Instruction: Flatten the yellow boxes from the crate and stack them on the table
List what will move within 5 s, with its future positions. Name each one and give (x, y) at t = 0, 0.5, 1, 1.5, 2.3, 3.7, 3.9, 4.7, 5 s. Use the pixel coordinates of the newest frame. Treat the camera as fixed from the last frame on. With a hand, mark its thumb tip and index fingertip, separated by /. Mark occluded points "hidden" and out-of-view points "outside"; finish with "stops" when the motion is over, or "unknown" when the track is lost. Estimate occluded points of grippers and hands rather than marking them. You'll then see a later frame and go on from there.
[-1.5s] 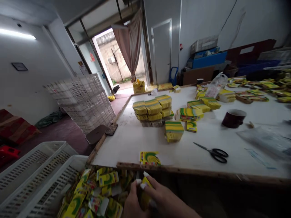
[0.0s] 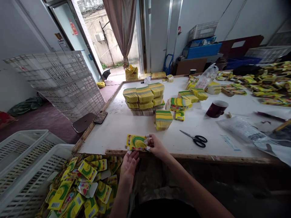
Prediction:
yellow-green carton: (137, 143) (127, 158) (132, 160) (134, 168) (138, 170) (96, 178) stops
yellow-green carton: hidden (136, 144) (136, 144) (136, 144) (136, 144) (136, 144) (141, 137) (136, 149) (124, 159)
left hand: (132, 158)/(132, 150) (124, 157)/(131, 148) (126, 163)/(127, 157) (138, 183)/(131, 161) (142, 180)/(134, 162) (125, 168)/(121, 161) (131, 170)/(129, 165) (135, 152)/(137, 142) (114, 157)/(126, 153)
right hand: (147, 147)/(147, 137) (140, 164)/(140, 151) (139, 166)/(136, 162) (137, 177)/(133, 173) (140, 172)/(131, 162) (142, 145)/(142, 142) (144, 143)/(144, 141) (148, 154)/(147, 152) (135, 174)/(135, 163)

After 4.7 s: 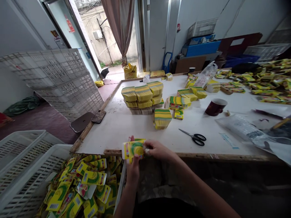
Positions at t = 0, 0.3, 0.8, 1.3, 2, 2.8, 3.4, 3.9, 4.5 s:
yellow-green carton: (134, 149) (122, 160) (128, 164) (136, 168) (141, 173) (136, 171) (106, 163) hidden hidden
left hand: (134, 151)/(136, 141) (112, 157)/(124, 153) (126, 162)/(126, 161) (144, 179)/(134, 160) (142, 183)/(137, 163) (140, 177)/(135, 161) (114, 166)/(94, 160) (128, 169)/(125, 161) (135, 170)/(133, 162)
right hand: (146, 153)/(146, 151) (134, 174)/(133, 162) (139, 165)/(139, 166) (139, 171)/(141, 149) (139, 169)/(132, 160) (146, 177)/(135, 176) (143, 151)/(142, 145) (143, 146)/(144, 143) (142, 145)/(142, 142)

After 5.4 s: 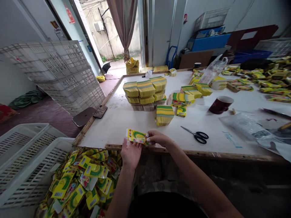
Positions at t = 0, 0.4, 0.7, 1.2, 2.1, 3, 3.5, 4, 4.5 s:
yellow-green carton: (137, 137) (134, 144) (123, 153) (129, 154) (141, 164) (135, 164) hidden hidden hidden
left hand: (127, 137)/(134, 137) (123, 147)/(134, 137) (117, 149)/(127, 146) (130, 155)/(126, 152) (145, 173)/(139, 158) (140, 171)/(132, 156) (118, 159)/(104, 154) (122, 161)/(116, 155) (130, 149)/(133, 141)
right hand: (144, 137)/(143, 138) (145, 149)/(148, 145) (134, 167)/(138, 163) (139, 156)/(144, 159) (137, 166)/(134, 153) (139, 176)/(135, 150) (141, 140)/(142, 136) (141, 140)/(142, 136) (143, 142)/(145, 138)

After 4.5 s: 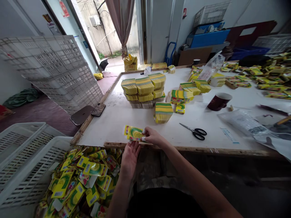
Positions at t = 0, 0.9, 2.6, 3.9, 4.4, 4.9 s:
yellow-green carton: (135, 133) (123, 150) (133, 167) (139, 161) (135, 163) hidden
left hand: (129, 146)/(133, 139) (112, 150)/(124, 146) (136, 175)/(138, 150) (141, 172)/(136, 154) (140, 171)/(134, 156) (108, 181)/(111, 170)
right hand: (142, 140)/(144, 135) (132, 161)/(135, 154) (157, 151)/(153, 153) (147, 162)/(137, 150) (143, 169)/(138, 158) (142, 165)/(137, 155)

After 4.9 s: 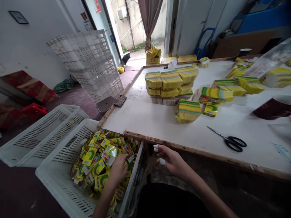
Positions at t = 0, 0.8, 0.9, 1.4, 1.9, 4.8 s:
bundle of flat yellow cartons: (188, 111) (188, 111) (188, 111) (188, 111) (188, 111) (167, 182)
left hand: (124, 165)/(127, 156) (110, 153)/(109, 149) (116, 159)/(114, 154) (111, 153)/(108, 148) (115, 157)/(109, 155) unknown
right hand: (160, 159)/(155, 148) (161, 161)/(155, 155) (162, 162)/(156, 156) (167, 160)/(162, 154) (189, 108)/(200, 101) (188, 159)/(185, 168)

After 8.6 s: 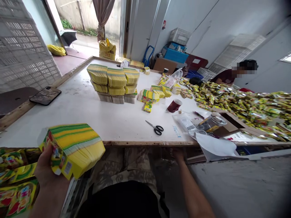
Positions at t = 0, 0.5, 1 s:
bundle of flat yellow cartons: (74, 150) (91, 131) (102, 116)
left hand: (52, 143)/(59, 135) (87, 123)/(92, 119) (107, 111)/(109, 111)
right hand: (169, 147)/(171, 146) (170, 150)/(169, 149) (159, 155)/(159, 157)

